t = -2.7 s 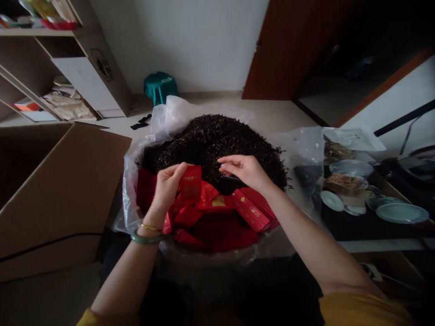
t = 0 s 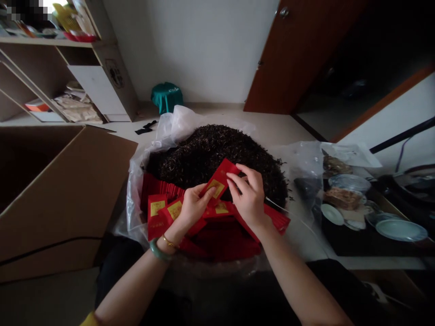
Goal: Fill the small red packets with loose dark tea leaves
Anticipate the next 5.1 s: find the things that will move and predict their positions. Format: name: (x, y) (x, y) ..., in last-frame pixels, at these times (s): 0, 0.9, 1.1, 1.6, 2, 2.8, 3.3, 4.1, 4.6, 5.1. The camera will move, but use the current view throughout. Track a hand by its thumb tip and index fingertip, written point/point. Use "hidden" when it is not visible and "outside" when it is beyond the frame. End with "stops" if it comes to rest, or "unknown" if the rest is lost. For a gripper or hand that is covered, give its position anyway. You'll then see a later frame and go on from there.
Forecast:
small red tea packet: (219, 182) (215, 184) (215, 183) (219, 187) (214, 192) (211, 184) (210, 185) (197, 179) stops
left hand: (218, 188)/(217, 195) (213, 187)/(217, 189) (213, 189)/(216, 191) (211, 188)/(215, 186) (207, 188)/(210, 190) (204, 187)/(211, 173) (204, 189)/(210, 173) (199, 183)/(199, 169) (198, 183)/(197, 168) (198, 182)/(195, 168)
right hand: (232, 179)/(228, 169) (230, 175)/(230, 171) (223, 175)/(229, 177) (220, 192)/(224, 193) (216, 200)/(217, 208) (211, 185)/(204, 188) (213, 175)/(198, 188) (220, 159)/(216, 159) (207, 185)/(203, 168) (211, 181)/(205, 177)

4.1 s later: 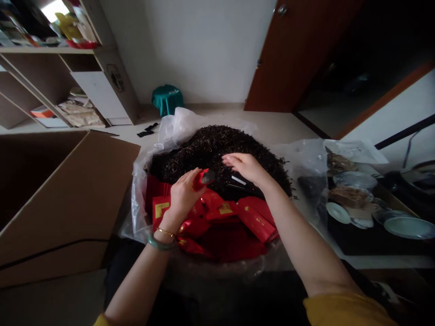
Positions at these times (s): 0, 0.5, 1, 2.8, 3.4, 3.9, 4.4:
small red tea packet: (200, 180) (199, 179) (198, 178) (195, 178) (195, 178) (195, 182) (192, 187)
left hand: (202, 184)/(202, 171) (201, 184)/(199, 170) (201, 183)/(198, 170) (201, 180)/(194, 164) (201, 181)/(192, 165) (196, 186)/(192, 166) (186, 186)/(198, 175)
right hand: (222, 159)/(219, 160) (210, 186)/(206, 169) (214, 182)/(208, 178) unknown

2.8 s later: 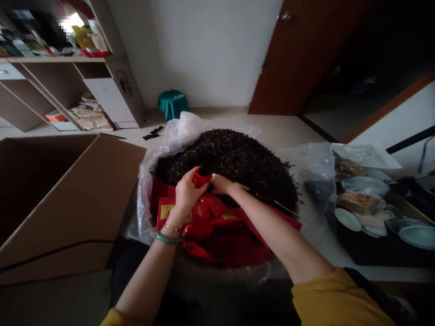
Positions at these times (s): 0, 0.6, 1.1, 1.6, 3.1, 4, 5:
small red tea packet: (200, 181) (199, 180) (200, 185) (197, 190) (200, 190) (205, 194) (205, 191)
left hand: (206, 183)/(199, 167) (206, 184)/(197, 167) (200, 189)/(197, 169) (190, 188)/(203, 178) unknown

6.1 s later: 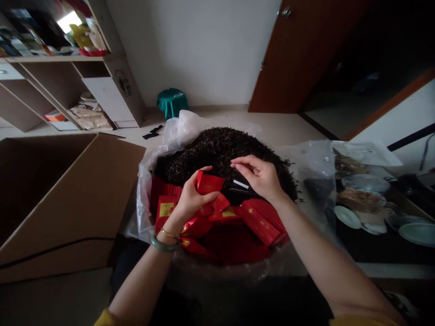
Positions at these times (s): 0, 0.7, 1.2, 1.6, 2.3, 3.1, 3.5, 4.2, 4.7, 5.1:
small red tea packet: (209, 188) (212, 195) (214, 190) (211, 187) (208, 187) (215, 198) (217, 199) (215, 198) (212, 202) (213, 201)
black handheld heat sealer: (246, 190) (246, 190) (246, 190) (246, 190) (246, 190) (245, 190) (245, 190) (244, 183) (222, 187) (225, 187)
left hand: (220, 190)/(210, 173) (221, 203)/(206, 165) (216, 202)/(206, 167) (214, 199)/(201, 164) (212, 182)/(205, 171) (226, 198)/(222, 193) (229, 201)/(226, 199) (228, 201)/(224, 198) (226, 200)/(222, 200) (226, 201)/(224, 196)
right hand: (235, 170)/(229, 167) (220, 192)/(214, 198) (220, 192)/(213, 193) (217, 178)/(211, 177) (209, 181)/(209, 180) (223, 182)/(221, 180) (246, 194)/(244, 182) (243, 190)/(238, 173) (221, 189)/(216, 185) (226, 194)/(219, 182)

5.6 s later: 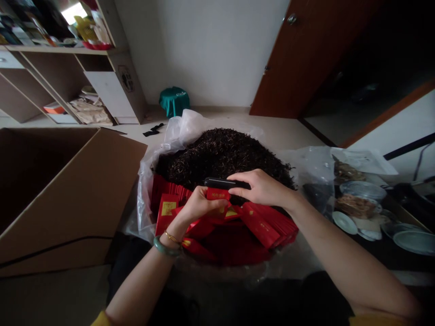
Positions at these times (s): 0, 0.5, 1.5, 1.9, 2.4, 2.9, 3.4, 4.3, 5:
small red tea packet: (217, 201) (217, 201) (215, 200) (213, 199) (204, 200) (205, 206) hidden hidden hidden
small red tea packet: hidden hidden hidden (263, 226) (262, 218) (261, 217) (235, 208) (221, 190) (221, 197)
black handheld heat sealer: (230, 187) (229, 188) hidden hidden (249, 193) stops
left hand: (230, 201)/(226, 202) (231, 202)/(226, 201) (215, 181)/(217, 183) (216, 180)/(218, 185) (206, 184)/(208, 171) (216, 197)/(218, 190) (235, 205)/(235, 205) (216, 190)/(213, 202) (216, 189)/(220, 191)
right hand: (229, 190)/(222, 182) (228, 191)/(221, 185) (214, 184)/(217, 185) (224, 184)/(220, 185) (265, 240)/(262, 224) (268, 234)/(264, 236) (241, 194)/(233, 192) (225, 190)/(231, 196) (212, 205)/(218, 210)

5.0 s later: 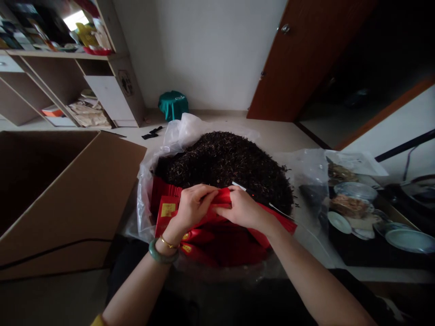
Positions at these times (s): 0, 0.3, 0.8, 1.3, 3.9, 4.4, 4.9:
small red tea packet: (220, 197) (222, 185) (216, 186) (203, 182) (194, 174) (195, 176) (194, 179)
left hand: (215, 190)/(219, 192) (219, 195)/(221, 176) (211, 194)/(215, 177) (203, 186)/(202, 172) (194, 180)/(191, 170) (197, 181)/(192, 171) (198, 182)/(193, 171)
right hand: (211, 205)/(217, 210) (219, 188)/(212, 193) (211, 184)/(204, 186) (212, 168)/(203, 172) unknown

